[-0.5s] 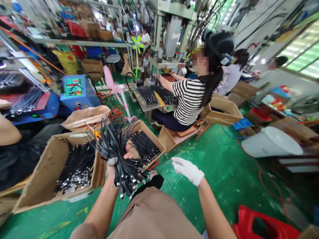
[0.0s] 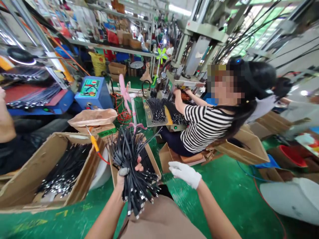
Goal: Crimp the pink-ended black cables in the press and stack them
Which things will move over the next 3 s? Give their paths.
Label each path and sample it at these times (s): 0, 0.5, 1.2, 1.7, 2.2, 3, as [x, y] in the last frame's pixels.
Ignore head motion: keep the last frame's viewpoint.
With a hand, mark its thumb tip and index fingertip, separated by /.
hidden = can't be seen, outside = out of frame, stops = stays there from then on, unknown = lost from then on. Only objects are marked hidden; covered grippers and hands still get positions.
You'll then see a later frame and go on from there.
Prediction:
bundle of black cables: [131, 169] [143, 157] [147, 137] [153, 114] [152, 108] [156, 109]
left hand: [127, 170]/[138, 160] [142, 158]/[145, 150] [148, 139]/[149, 132] [159, 116]/[156, 112] [156, 106]/[155, 107] [154, 106]/[154, 108]
right hand: [171, 170]/[168, 164] [166, 148]/[161, 145] [167, 142]/[161, 141] [166, 111]/[166, 108] [192, 98]/[192, 98] [191, 95]/[191, 97]

